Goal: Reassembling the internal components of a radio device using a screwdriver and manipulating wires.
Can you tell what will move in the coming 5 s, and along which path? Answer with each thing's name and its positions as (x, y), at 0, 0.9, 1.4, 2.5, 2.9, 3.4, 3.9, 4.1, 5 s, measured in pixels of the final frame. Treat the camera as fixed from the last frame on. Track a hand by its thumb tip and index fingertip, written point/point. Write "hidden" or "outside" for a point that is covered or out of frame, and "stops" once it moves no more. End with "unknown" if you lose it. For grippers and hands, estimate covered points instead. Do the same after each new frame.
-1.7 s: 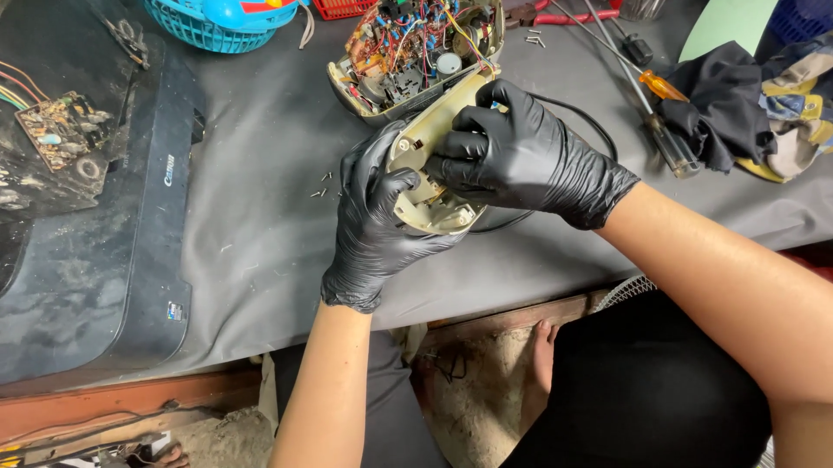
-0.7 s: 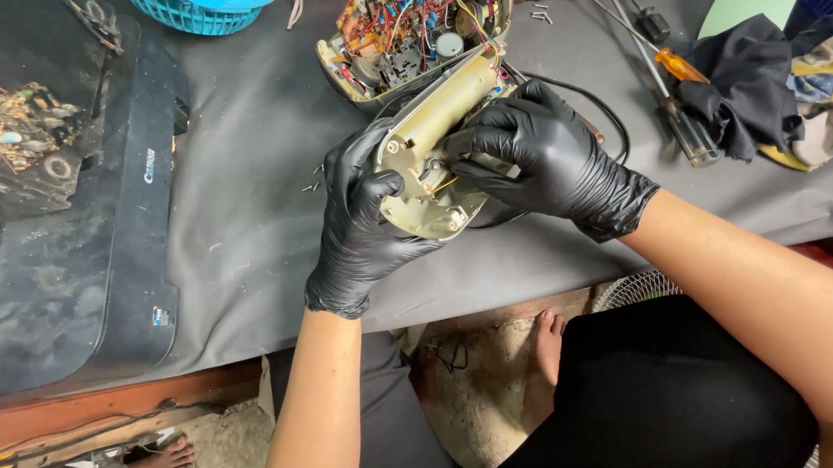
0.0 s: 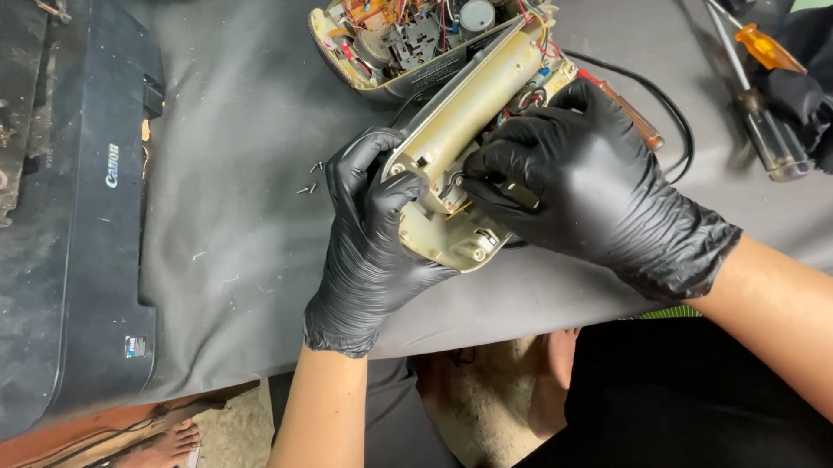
beige radio back casing: (475, 149) (479, 146) (478, 142) (471, 145) (490, 156) (495, 158) (496, 158) (495, 154) (507, 151)
thin yellow wire: (462, 207) (472, 201) (474, 203) (461, 208) (476, 224) (479, 221) (478, 224) (479, 220) (509, 189)
left hand: (486, 232)/(419, 179) (488, 248)/(421, 162) (257, 208)/(252, 184) (319, 181)/(303, 157) (477, 277)/(418, 135) (480, 269)/(434, 134) (475, 264)/(430, 133) (468, 268)/(421, 146) (476, 267)/(429, 140)
right hand: (463, 174)/(481, 166) (486, 162)/(500, 172) (480, 171)/(502, 171) (458, 177)/(463, 167) (475, 197)/(480, 178) (479, 196)/(492, 178) (480, 195)/(489, 183) (481, 198)/(490, 181) (623, 181)/(563, 162)

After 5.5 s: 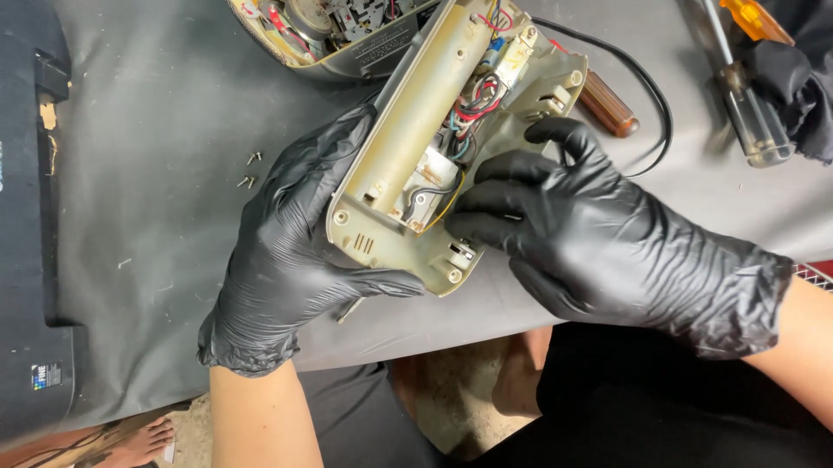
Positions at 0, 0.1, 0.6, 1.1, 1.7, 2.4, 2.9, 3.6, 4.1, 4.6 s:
thin yellow wire: (457, 192) (457, 192) (450, 192) (444, 195) (449, 191) (448, 205) (492, 173) (528, 187) (514, 206) (521, 161)
right hand: (532, 138)/(537, 171) (520, 177)/(491, 165) (489, 243)/(438, 211) (484, 250)/(412, 217) (526, 245)/(454, 209) (493, 212)/(454, 199) (549, 109)/(548, 125) (585, 90)/(560, 93) (519, 119)/(526, 109) (548, 53)/(545, 65)

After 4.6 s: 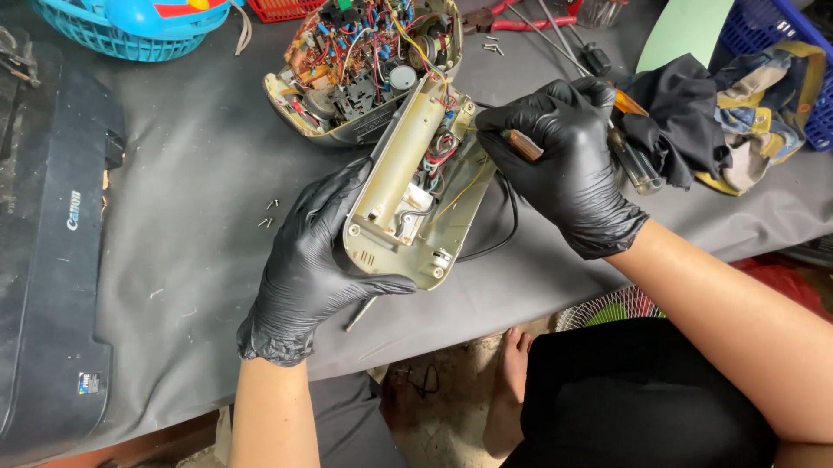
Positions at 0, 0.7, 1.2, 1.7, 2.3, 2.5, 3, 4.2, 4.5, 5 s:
brown-handled screwdriver: (521, 142) (521, 142) (521, 142) (521, 142) (521, 142) (519, 140) (642, 65) (531, 163) stops
thin yellow wire: (471, 185) (455, 171) (453, 173) (448, 176) (450, 169) (450, 169) (450, 169) hidden hidden hidden
left hand: (416, 277)/(366, 171) (420, 276)/(369, 170) (417, 278)/(365, 171) (417, 279)/(366, 169) (411, 279)/(357, 167) (408, 279)/(352, 168) (409, 279)/(353, 168) (417, 225)/(396, 171) stops
right hand: (483, 121)/(481, 128) (468, 103)/(457, 98) (445, 109)/(447, 93) (448, 110)/(449, 105) (564, 102)/(555, 95) (527, 164)/(552, 147) (664, 49)/(668, 63) (566, 135)/(563, 131) (563, 137)/(558, 133) (560, 141)/(556, 132)

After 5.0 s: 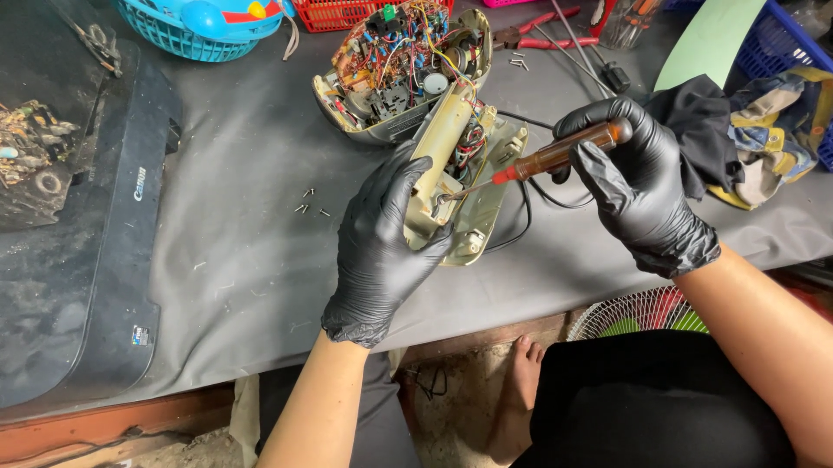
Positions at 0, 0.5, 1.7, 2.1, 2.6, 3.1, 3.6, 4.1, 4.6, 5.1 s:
brown-handled screwdriver: (547, 157) (537, 183) (538, 190) (531, 194) (524, 203) (531, 182) (516, 196) (518, 188) (516, 182) (525, 182)
left hand: (441, 215)/(425, 162) (442, 219)/(431, 188) (442, 225)/(432, 185) (439, 226)/(430, 186) (436, 229)/(425, 187) (432, 222)/(426, 194) (432, 228)/(423, 192) (432, 224)/(419, 191) (434, 229)/(421, 188) (434, 231)/(422, 193)
right hand: (574, 140)/(571, 134) (552, 184)/(569, 151) (560, 165)/(548, 161) (537, 167)/(540, 186) (533, 188)/(538, 200) (536, 146)/(541, 170) (519, 183)/(526, 191) (514, 170)/(520, 173) (502, 158)/(528, 177) (517, 179)/(527, 177)

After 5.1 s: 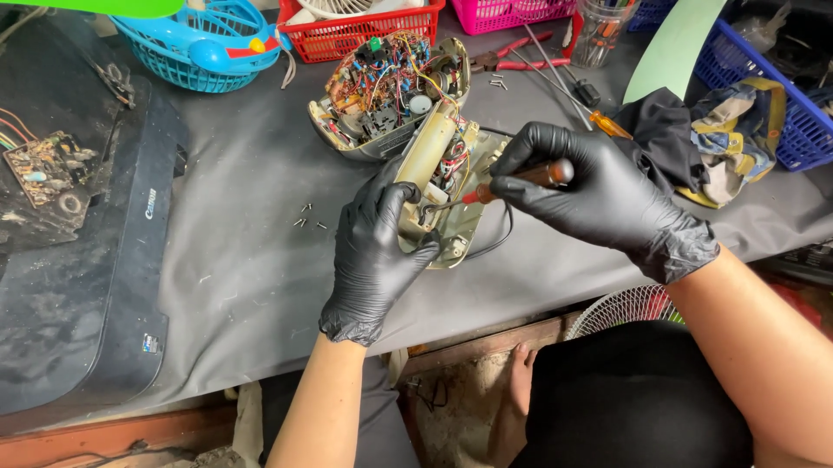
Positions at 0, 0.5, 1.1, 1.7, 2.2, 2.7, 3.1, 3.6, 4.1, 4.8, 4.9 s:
beige radio back casing: (448, 186) (444, 185) (443, 184) (442, 184) (443, 183) (442, 181) (445, 184) (445, 183) (447, 183) (428, 179) (428, 181)
brown-handled screwdriver: (501, 187) (490, 198) (489, 202) (485, 202) (486, 193) (491, 185) (496, 196) (499, 195) (507, 183) (512, 161) (506, 165)
left hand: (426, 239)/(413, 203) (427, 240)/(412, 204) (424, 237)/(408, 202) (426, 233)/(408, 200) (428, 238)/(406, 193) (425, 226)/(399, 183) (426, 232)/(405, 187) (427, 227)/(402, 183) (426, 226)/(408, 188) (389, 221)/(392, 220) (389, 219)/(395, 219)
right hand: (495, 186)/(504, 183) (480, 190)/(492, 184) (506, 212)/(486, 192) (498, 217)/(509, 192) (492, 203)/(501, 180) (511, 181)/(505, 158) (517, 200)/(502, 180) (513, 206)/(511, 182) (503, 179)/(556, 188) (523, 150)/(539, 152) (519, 155)/(535, 156)

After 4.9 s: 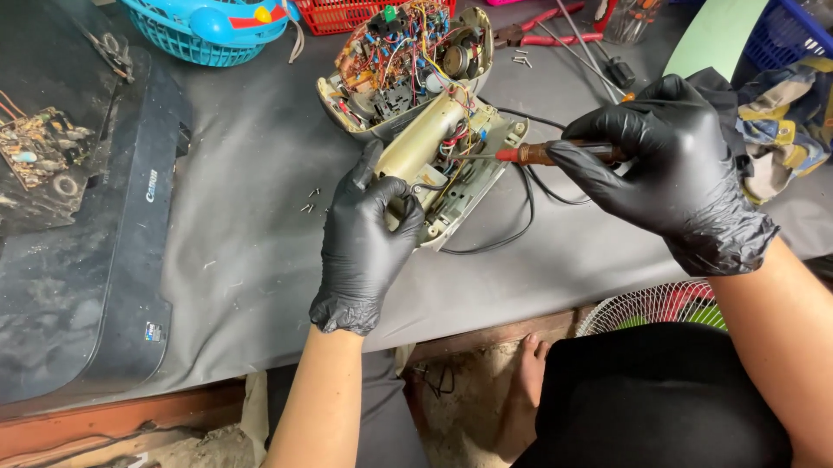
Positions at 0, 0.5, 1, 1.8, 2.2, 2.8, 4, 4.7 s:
brown-handled screwdriver: (536, 153) (527, 167) (526, 151) (487, 147) (485, 149) (480, 153) (469, 147) (464, 149)
right hand: (551, 142)/(570, 145) (534, 164)/(557, 155) (523, 151)/(540, 127) (515, 124)/(507, 113) (507, 133)/(500, 116) (502, 145)/(496, 123) (486, 136)/(504, 82) (478, 141)/(484, 93)

